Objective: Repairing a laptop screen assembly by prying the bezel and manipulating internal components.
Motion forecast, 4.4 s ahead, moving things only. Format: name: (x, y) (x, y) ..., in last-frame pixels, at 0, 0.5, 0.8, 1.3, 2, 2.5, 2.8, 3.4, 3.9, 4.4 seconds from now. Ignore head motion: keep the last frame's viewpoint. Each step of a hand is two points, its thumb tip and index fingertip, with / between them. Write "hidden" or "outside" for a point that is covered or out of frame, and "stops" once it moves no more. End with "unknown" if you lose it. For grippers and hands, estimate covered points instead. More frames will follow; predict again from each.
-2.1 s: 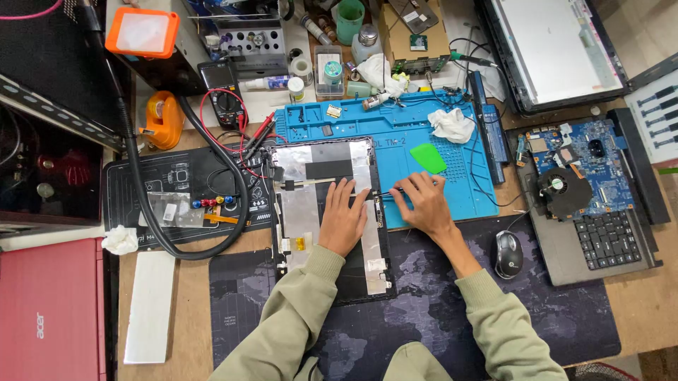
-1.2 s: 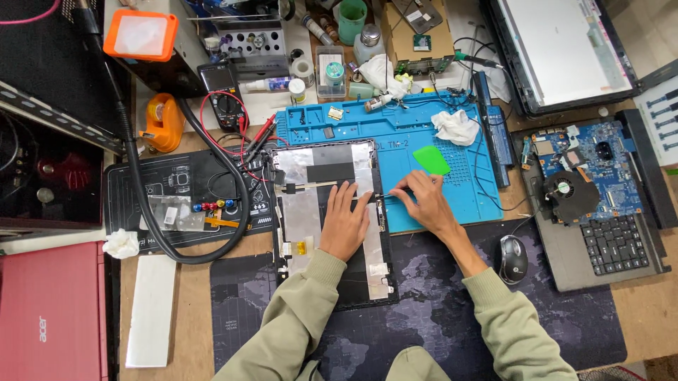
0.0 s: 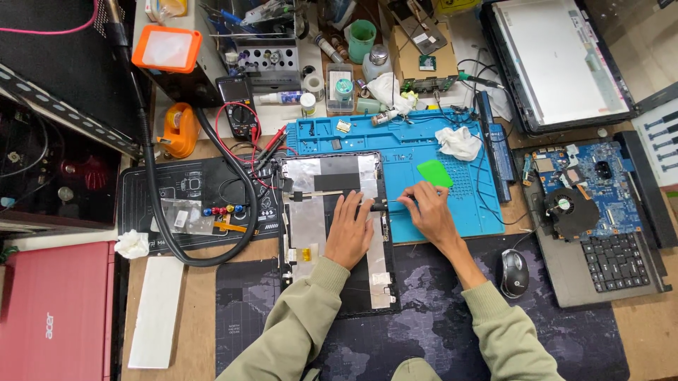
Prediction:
metal tweezers: (398, 201) (400, 198) (404, 190) (400, 186) (388, 194) (370, 191) (374, 180) (352, 177) (345, 182) (340, 183)
left hand: (370, 219)/(372, 200) (367, 217)/(370, 199) (361, 213)/(360, 190) (358, 211)/(350, 183) (341, 210)/(325, 181) (343, 210)/(333, 182) (345, 211)/(342, 184) (342, 211)/(344, 187) (344, 216)/(357, 222) (341, 216)/(354, 225)
right hand: (397, 199)/(404, 199) (399, 197)/(405, 197) (404, 192)/(405, 189) (405, 192)/(398, 181) (384, 197)/(379, 188) (368, 197)/(363, 191) (372, 187)/(367, 178) (351, 178)/(357, 182) (341, 183)/(352, 184) (339, 178)/(349, 184)

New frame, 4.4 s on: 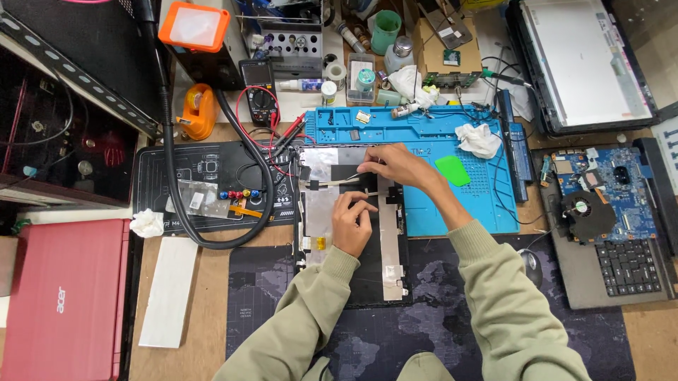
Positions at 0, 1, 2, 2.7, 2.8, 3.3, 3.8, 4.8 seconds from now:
black laptop lid with silver foil lining: (352, 228) (348, 228) (349, 228) (350, 229) (351, 230) (352, 230) (370, 234) (364, 242)
metal tweezers: (361, 173) (352, 176) (334, 171) (393, 181) (403, 195) (408, 226) (415, 267) (385, 207)
left hand: (360, 206)/(373, 215) (285, 196)/(294, 188) (297, 197)/(296, 183) (293, 200)/(292, 184) (298, 206)/(294, 188) (306, 209)/(299, 190) (345, 184)/(343, 171) (306, 210)/(315, 199)
right hand: (361, 167)/(370, 174) (350, 172)/(362, 175) (329, 172)/(341, 173) (391, 188)/(392, 192) (402, 200)/(401, 207) (401, 233)/(397, 238) (409, 269)/(398, 278) (393, 204)/(377, 197)

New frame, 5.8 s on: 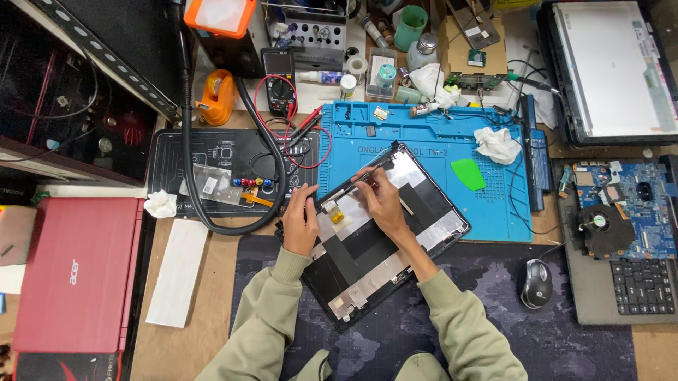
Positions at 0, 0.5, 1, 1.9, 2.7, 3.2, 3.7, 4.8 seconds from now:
metal tweezers: (368, 177) (397, 165) (409, 165) (440, 144) (439, 150) (444, 149) (451, 155) hidden
display cable with yellow-taped connector: (373, 173) (379, 175) (384, 176) (381, 177) (382, 179) (381, 179) (387, 177) (600, 27)
left hand: (309, 200)/(318, 187) (321, 201)/(324, 187) (368, 187)/(362, 167) (365, 182)/(367, 172) (365, 184)/(366, 174) (366, 183)/(366, 176) (367, 184)/(367, 176) (376, 185)/(373, 172)
right hand: (357, 182)/(357, 174) (388, 166)/(391, 161) (395, 168)/(399, 161) (421, 145)/(427, 138) (421, 149)/(427, 146) (425, 148)/(431, 145) (432, 154)/(437, 151) outside

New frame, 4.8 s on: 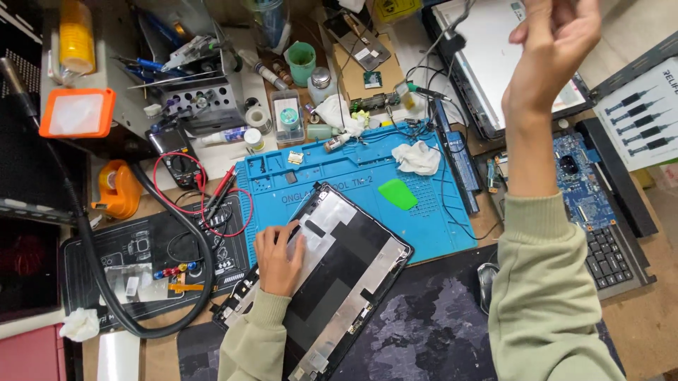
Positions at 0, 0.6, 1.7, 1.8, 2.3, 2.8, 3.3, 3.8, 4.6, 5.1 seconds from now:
black laptop lid with silver foil lining: (318, 284) (318, 279) (317, 287) (317, 288) (312, 295) (309, 300) (308, 298) (327, 325) (320, 343) (316, 347)
metal tweezers: hidden (562, 52) (553, 60) (534, 66) (389, 226) (390, 248) (405, 246) (398, 232) (326, 210) (337, 205)
display cable with yellow-taped connector: (451, 42) (516, 60) (497, 81) stops
thin white antenna wire: hidden hidden hidden hidden hidden hidden hidden (255, 259) (240, 270) (202, 262)
left hand: (301, 237)/(296, 223) (304, 234)/(299, 220) (303, 236)/(297, 221) (302, 237)/(296, 222) (289, 256)/(284, 240) (264, 281)/(258, 264) (283, 261)/(274, 243) (288, 293)/(278, 296) (239, 299)/(237, 301) (151, 306)/(152, 305)
right hand: outside (549, 44)/(557, 44) (549, 62)/(530, 74) (523, 73)/(507, 81) (389, 223)/(379, 231) (388, 259)/(380, 261) (401, 252)/(391, 255) (397, 239)/(383, 241) (328, 216)/(328, 226) (336, 209)/(324, 210)

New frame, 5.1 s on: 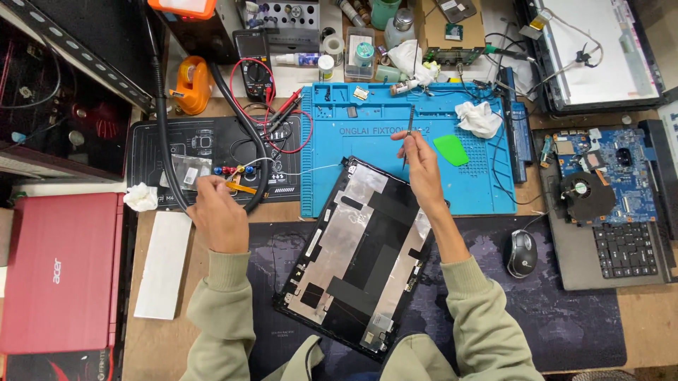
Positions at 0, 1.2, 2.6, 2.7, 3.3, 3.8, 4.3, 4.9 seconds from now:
metal tweezers: (409, 134) (379, 143) (373, 134) (373, 134) (374, 133) (371, 137) (375, 135) (386, 133)
thin white antenna wire: (270, 162) (286, 216) (284, 215) (284, 215) (284, 216) (286, 219) (280, 226) (286, 209)
left hand: (221, 188)/(222, 187) (344, 170)/(338, 169) (341, 171)/(337, 170) (341, 171)/(337, 170) (342, 171)/(337, 169) (341, 170)/(340, 167) (334, 168)/(334, 168) (325, 168)/(325, 168)
right hand: (408, 137)/(393, 138) (366, 152)/(367, 141) (364, 144)/(362, 133) (363, 144)/(361, 133) (363, 144)/(361, 134) (360, 149)/(360, 138) (363, 145)/(363, 138) (377, 137)/(377, 134)

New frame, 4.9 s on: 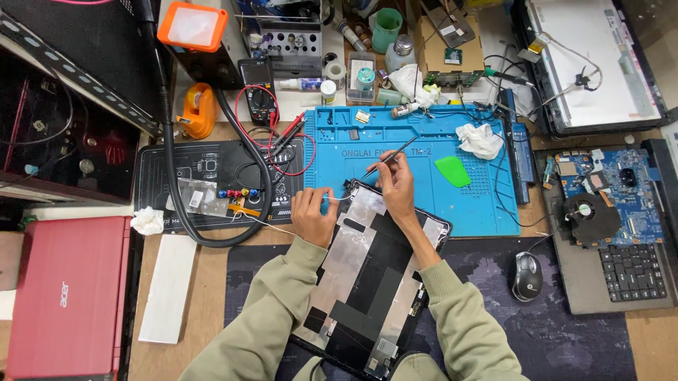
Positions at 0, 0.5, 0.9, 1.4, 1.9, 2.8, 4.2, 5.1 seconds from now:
metal tweezers: (389, 158) (384, 161) (380, 161) (379, 161) (382, 165) (392, 164) (393, 170) (412, 167)
left hand: (329, 192)/(329, 192) (330, 192)/(330, 192) (328, 192)/(328, 190) (327, 194)/(328, 189) (329, 193)/(330, 187) (329, 193)/(329, 188) (347, 199)/(344, 194) (348, 197)/(346, 190)
right hand: (380, 162)/(380, 159) (375, 165)/(377, 158) (371, 168)/(371, 159) (367, 170)/(368, 165) (368, 168)/(369, 164) (379, 167)/(381, 167) (379, 176)/(381, 172) (397, 170)/(399, 167)

